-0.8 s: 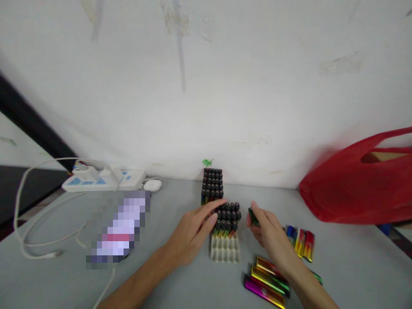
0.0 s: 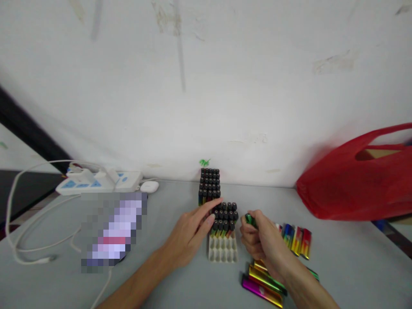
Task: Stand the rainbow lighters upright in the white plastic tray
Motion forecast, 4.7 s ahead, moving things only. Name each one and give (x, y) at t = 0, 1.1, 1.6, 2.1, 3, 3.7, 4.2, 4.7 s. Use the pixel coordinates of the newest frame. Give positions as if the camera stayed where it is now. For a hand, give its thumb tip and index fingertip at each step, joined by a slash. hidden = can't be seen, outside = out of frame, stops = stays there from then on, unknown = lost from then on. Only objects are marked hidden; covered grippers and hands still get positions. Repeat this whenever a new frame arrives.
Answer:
green and gold lighter: (250, 221) hidden hidden hidden (240, 229) (237, 230) stops

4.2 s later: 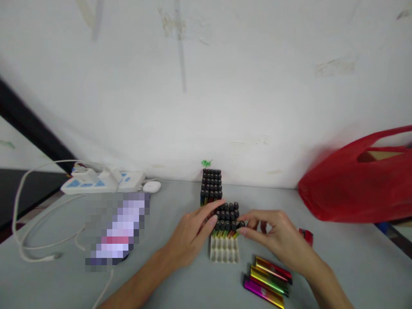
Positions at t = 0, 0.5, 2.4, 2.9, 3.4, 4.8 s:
purple and gold lighter: (263, 292) (263, 291) hidden hidden (250, 223) (255, 217)
right hand: (237, 228)/(236, 226) (259, 293)/(248, 267) unknown

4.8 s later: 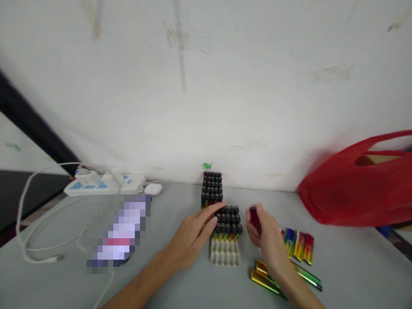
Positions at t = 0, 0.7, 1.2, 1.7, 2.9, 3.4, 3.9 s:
purple and gold lighter: (255, 220) (226, 253) (221, 251) (216, 241) stops
silver and gold lighter: (278, 234) (278, 234) (278, 234) hidden (252, 222) (261, 219) (247, 227)
right hand: (254, 201)/(246, 218) (217, 263)/(218, 248) (218, 264)/(215, 250) (242, 216)/(240, 214) (249, 202)/(256, 214) (249, 204)/(252, 217) (247, 214)/(248, 238)

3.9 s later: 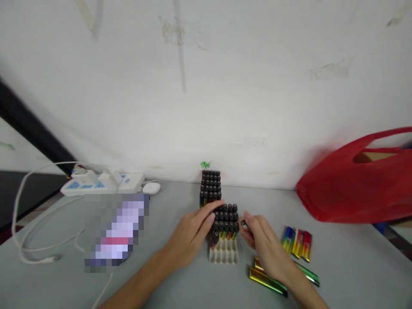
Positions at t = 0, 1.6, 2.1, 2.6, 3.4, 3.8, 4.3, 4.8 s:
silver and gold lighter: (245, 226) hidden (255, 214) (229, 248) (220, 241) stops
blue and gold lighter: (288, 239) (288, 239) (288, 239) (288, 239) (288, 239) (278, 232) (271, 227) (267, 224)
green and gold lighter: (268, 282) (268, 282) (268, 282) (268, 282) (268, 282) (268, 282) (268, 282) (257, 261)
red and gold lighter: (260, 265) (260, 265) (260, 265) (260, 265) (260, 265) (260, 265) (260, 265) (260, 256)
red and gold lighter: (306, 246) (306, 246) (306, 246) (306, 246) (306, 246) (306, 246) (292, 233) (282, 224)

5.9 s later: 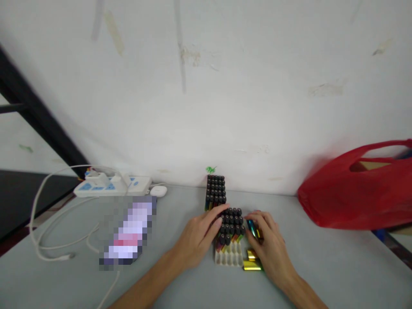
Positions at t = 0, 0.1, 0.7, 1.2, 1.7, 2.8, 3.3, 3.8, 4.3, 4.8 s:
blue and gold lighter: (253, 229) (255, 224) (277, 223) (267, 210) (264, 218) hidden (258, 225) (259, 223) (250, 220) (235, 241)
right hand: (249, 228)/(244, 222) (252, 224)/(249, 212) (272, 224)/(271, 231) (264, 195)/(265, 220) (261, 204)/(264, 230) unknown

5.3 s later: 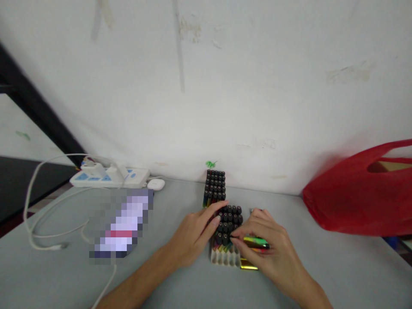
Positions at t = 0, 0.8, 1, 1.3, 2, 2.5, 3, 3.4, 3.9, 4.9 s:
green and gold lighter: (254, 242) (254, 240) (256, 236) (260, 205) (267, 204) (259, 225) stops
right hand: (232, 238)/(232, 242) (250, 242)/(251, 241) (249, 237)/(252, 239) (257, 211)/(260, 212) (261, 206)/(260, 211) (254, 209)/(259, 239) (249, 212)/(259, 238) (251, 212)/(260, 237) (251, 209)/(254, 237) (250, 211)/(259, 239)

